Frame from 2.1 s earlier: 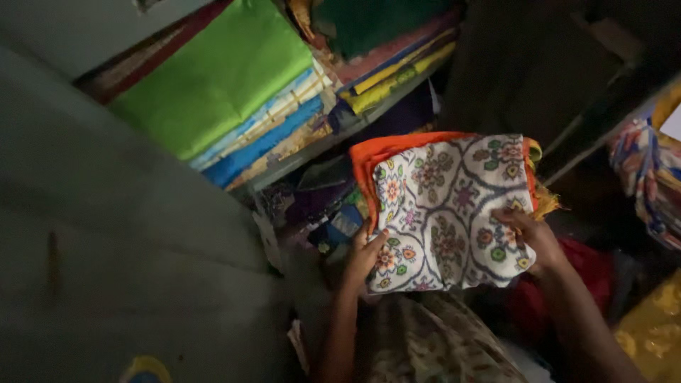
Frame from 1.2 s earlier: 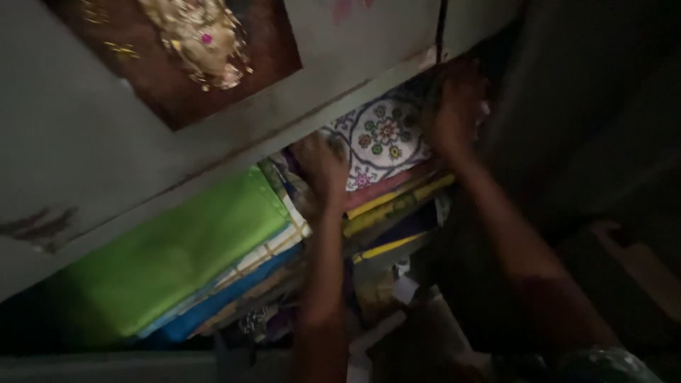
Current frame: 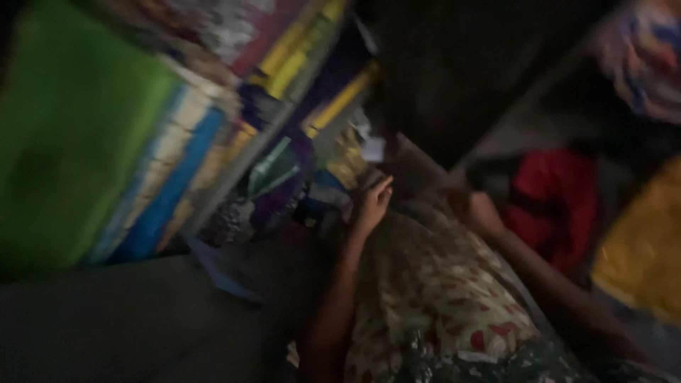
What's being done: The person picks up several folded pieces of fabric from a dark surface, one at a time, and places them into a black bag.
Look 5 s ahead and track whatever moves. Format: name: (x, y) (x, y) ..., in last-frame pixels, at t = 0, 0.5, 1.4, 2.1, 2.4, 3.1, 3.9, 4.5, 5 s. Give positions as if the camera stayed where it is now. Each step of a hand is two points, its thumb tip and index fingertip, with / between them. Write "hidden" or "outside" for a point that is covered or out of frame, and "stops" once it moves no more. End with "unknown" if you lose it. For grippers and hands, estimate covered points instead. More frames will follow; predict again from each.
shiny gold embroidered fabric: (646, 245) (646, 245) (646, 245) (652, 200) (680, 201) (638, 222) (634, 210) (638, 214) (575, 231)
left hand: (389, 195)/(391, 183) (460, 220)/(460, 206) (534, 219)/(531, 203) (540, 222)/(531, 196) (600, 221)/(589, 180) (563, 209)/(556, 205) (550, 193)/(531, 193) (562, 210)/(559, 205) (498, 231)/(494, 225)
right hand: (451, 208)/(444, 198) (604, 222)/(605, 214) (567, 246)/(584, 213) (555, 250)/(575, 211) (563, 228)/(590, 203) (558, 248)/(565, 222) (551, 191)/(554, 177) (604, 290)/(581, 293) outside/(637, 254)

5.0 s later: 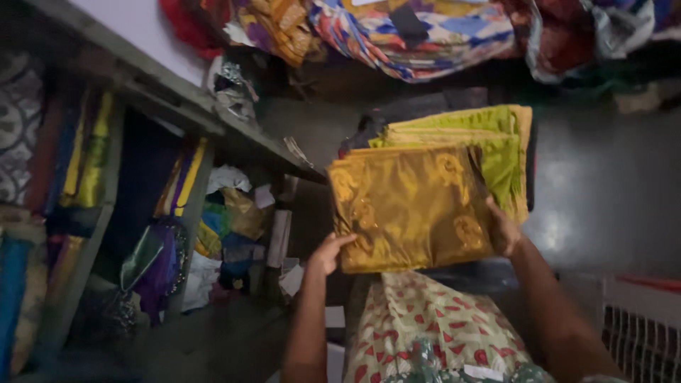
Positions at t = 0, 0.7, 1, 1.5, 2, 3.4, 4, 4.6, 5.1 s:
shiny gold embroidered fabric: (411, 210) (374, 223) (289, 249) (209, 246) (52, 127) outside stops
left hand: (353, 233)/(353, 228) (331, 261)/(332, 254) (269, 297)/(270, 294) (203, 310)/(203, 303) (85, 213)/(84, 208) (131, 163)/(119, 152) (315, 219)/(319, 211) (393, 194)/(398, 182) (410, 200)/(407, 188)
right hand: (492, 199)/(470, 210) (417, 237)/(417, 227) (344, 264)/(328, 239) (275, 245)/(254, 231) (150, 120)/(125, 97) (92, 150)/(81, 140) (370, 199)/(373, 192) (420, 175)/(417, 161) (420, 188)/(413, 161)

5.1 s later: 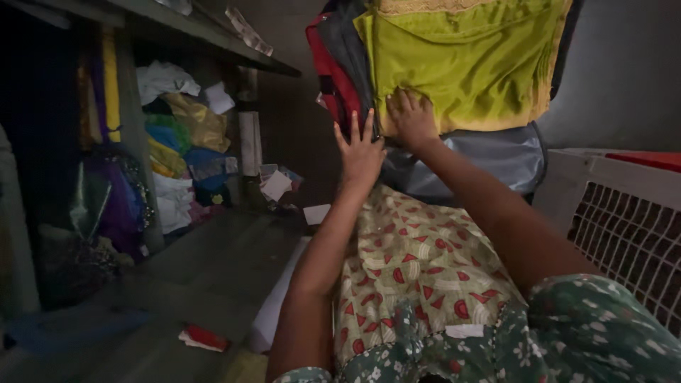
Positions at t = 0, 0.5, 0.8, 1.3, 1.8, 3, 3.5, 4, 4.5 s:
lime satin fabric with gold border: (468, 62) (464, 53) (460, 44) (443, 59) (434, 76) (390, 183) (215, 221) outside outside
left hand: (384, 154)/(380, 140) (383, 140)/(385, 133) (392, 92)/(399, 97) (400, 101)/(398, 92) (370, 125)/(373, 116) (331, 184)/(340, 167) (145, 242)/(173, 219) outside outside
right hand: (395, 135)/(389, 99) (429, 94)/(419, 87) (415, 116)/(411, 99) (445, 143)/(431, 145) (509, 89)/(484, 77) (433, 180)/(431, 162) (268, 205)/(268, 189) outside outside

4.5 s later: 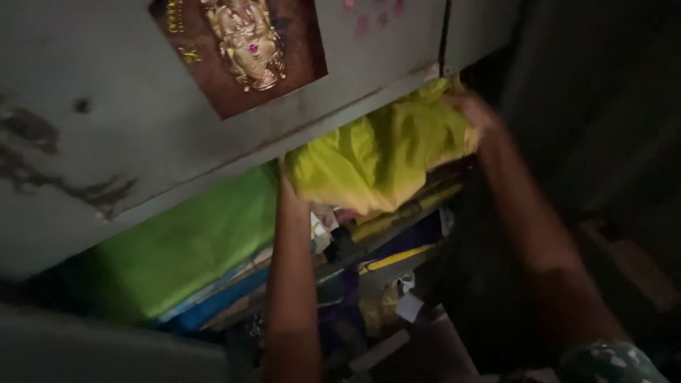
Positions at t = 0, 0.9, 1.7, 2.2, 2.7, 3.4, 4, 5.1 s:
lime satin fabric with gold border: (381, 149) (384, 124) (386, 127) (395, 121) stops
left hand: (305, 137)/(321, 126) (346, 95)/(329, 83) (388, 126)/(368, 101) (441, 246)/(430, 214) outside outside outside outside
right hand: (436, 101)/(429, 85) (396, 105)/(406, 98) (386, 89)/(388, 75) (412, 193)/(406, 180) outside outside outside outside

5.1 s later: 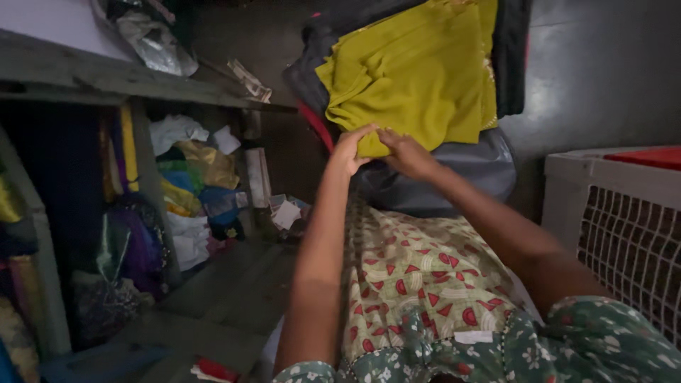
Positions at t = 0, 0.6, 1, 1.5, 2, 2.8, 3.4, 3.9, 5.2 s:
matte mustard-green fabric: (410, 80) (416, 79) (380, 129) (392, 133) (388, 179) (146, 314) outside outside outside
left hand: (368, 122)/(372, 123) (366, 117)/(367, 111) (336, 175)/(339, 168) (357, 161)/(351, 143) (321, 204)/(333, 193) (146, 259)/(166, 234) outside outside outside
right hand: (388, 157)/(379, 128) (461, 121)/(437, 115) (474, 106)/(439, 115) (431, 126)/(418, 129) (440, 134)/(420, 122) (204, 251)/(199, 221) outside outside outside

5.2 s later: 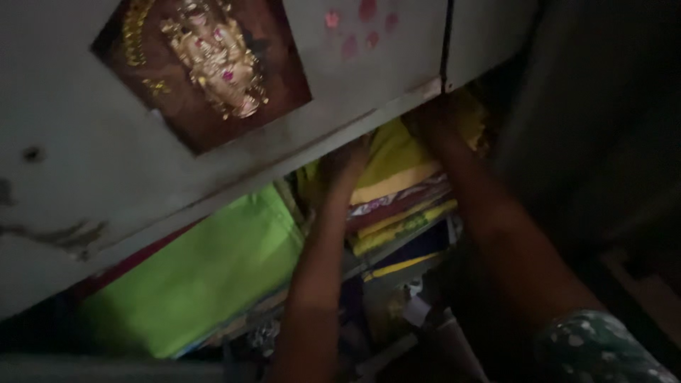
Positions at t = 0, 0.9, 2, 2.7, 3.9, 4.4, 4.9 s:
left hand: (365, 133)/(350, 128) outside outside outside outside outside outside
right hand: (400, 99)/(407, 77) outside outside outside outside outside outside

